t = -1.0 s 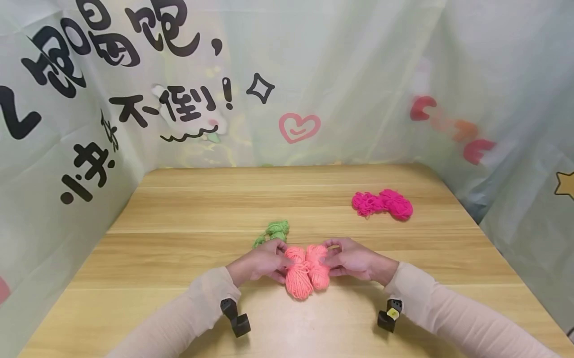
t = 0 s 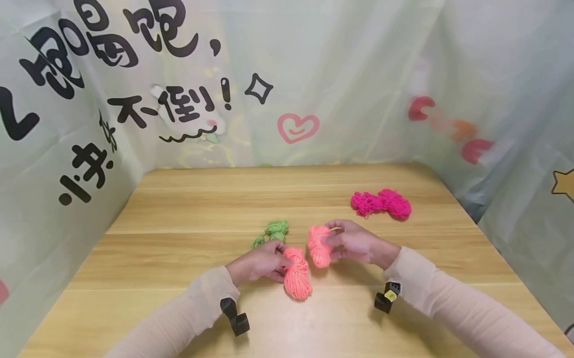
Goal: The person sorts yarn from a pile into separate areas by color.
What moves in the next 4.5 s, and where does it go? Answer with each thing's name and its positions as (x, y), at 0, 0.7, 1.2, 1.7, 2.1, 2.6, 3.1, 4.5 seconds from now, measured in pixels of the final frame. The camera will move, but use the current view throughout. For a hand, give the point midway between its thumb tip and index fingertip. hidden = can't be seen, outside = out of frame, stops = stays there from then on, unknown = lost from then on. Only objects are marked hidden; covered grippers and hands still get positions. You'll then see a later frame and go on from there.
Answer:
small coral yarn skein: (319, 246) (319, 233) (318, 227) (316, 222) (316, 220) (315, 216) (318, 214) (316, 210)
right hand: (327, 238) (327, 224) (327, 217) (325, 214) (325, 210) (325, 207) (326, 205) (324, 202)

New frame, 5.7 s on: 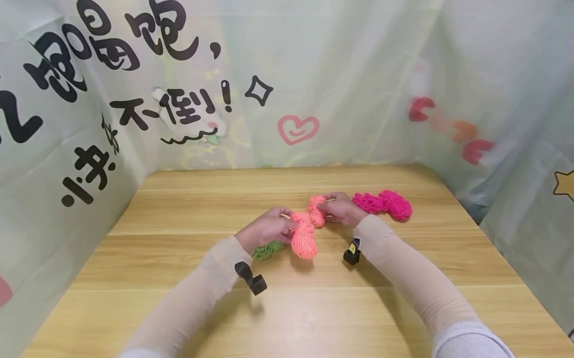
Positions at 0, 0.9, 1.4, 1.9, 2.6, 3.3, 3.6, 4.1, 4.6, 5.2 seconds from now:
large coral yarn skein: (303, 236) (301, 221) (304, 213) (303, 208) stops
left hand: (303, 223) (299, 208) (302, 202) (304, 197) (301, 198) (300, 200) (300, 202) (299, 202) (296, 201) (288, 201)
right hand: (324, 204) (324, 204) (324, 203) (324, 203) (323, 204) (323, 203) (323, 203) (323, 204) (327, 202) (331, 193)

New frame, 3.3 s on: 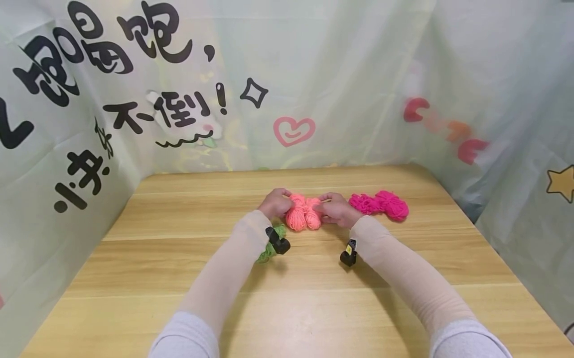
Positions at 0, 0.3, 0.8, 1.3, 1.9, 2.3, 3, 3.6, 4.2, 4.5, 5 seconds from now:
small green yarn bundle: (279, 230) (279, 230) (279, 230) (279, 230) (279, 230) (279, 230) (279, 230) (279, 230) (273, 229) (270, 228) (263, 229)
left hand: (297, 202) (296, 203) (296, 204) (292, 202) (284, 203) (280, 205) (278, 209) (278, 222) (276, 228) (272, 228) (269, 226)
right hand: (320, 205) (320, 205) (320, 205) (324, 203) (327, 195) (324, 195) (311, 207) (296, 221) (287, 231) (285, 232) (280, 236)

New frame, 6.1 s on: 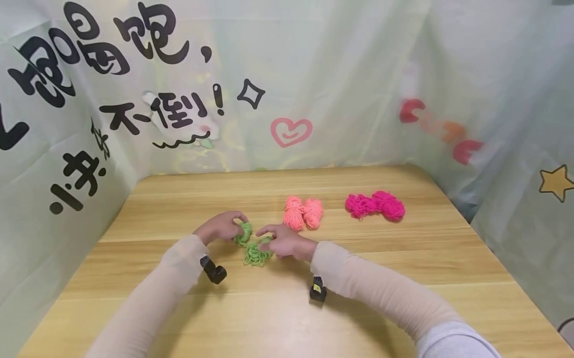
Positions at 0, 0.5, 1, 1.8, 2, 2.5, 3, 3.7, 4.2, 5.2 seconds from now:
small green yarn bundle: (243, 233) (241, 233) (243, 236) (244, 232) (241, 230) (235, 223) (230, 219) (222, 214) (217, 212) (228, 211)
loose green yarn bundle: (258, 252) (257, 256) (277, 258) (280, 249) (281, 248) (281, 246) (279, 248) (275, 248) (275, 249) (268, 239)
left hand: (250, 230) (248, 231) (251, 234) (249, 225) (247, 224) (240, 219) (236, 213) (227, 207) (221, 206) (216, 209)
right hand: (261, 243) (256, 258) (276, 263) (283, 248) (283, 247) (281, 245) (282, 248) (278, 247) (278, 254) (271, 236)

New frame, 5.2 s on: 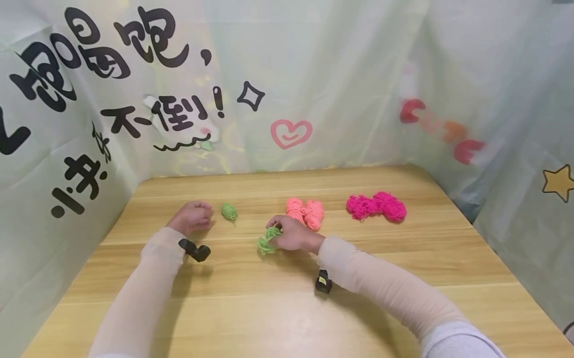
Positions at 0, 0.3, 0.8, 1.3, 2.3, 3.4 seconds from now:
small green yarn bundle: (229, 212) (229, 212) (227, 219) (217, 224) stops
loose green yarn bundle: (269, 241) (266, 239) (261, 232) (254, 228) (240, 223) (231, 222)
left hand: (217, 211) (224, 205) (233, 209) (226, 216) (218, 212) (211, 204)
right hand: (271, 238) (268, 236) (264, 230) (258, 225) (243, 217) (234, 213)

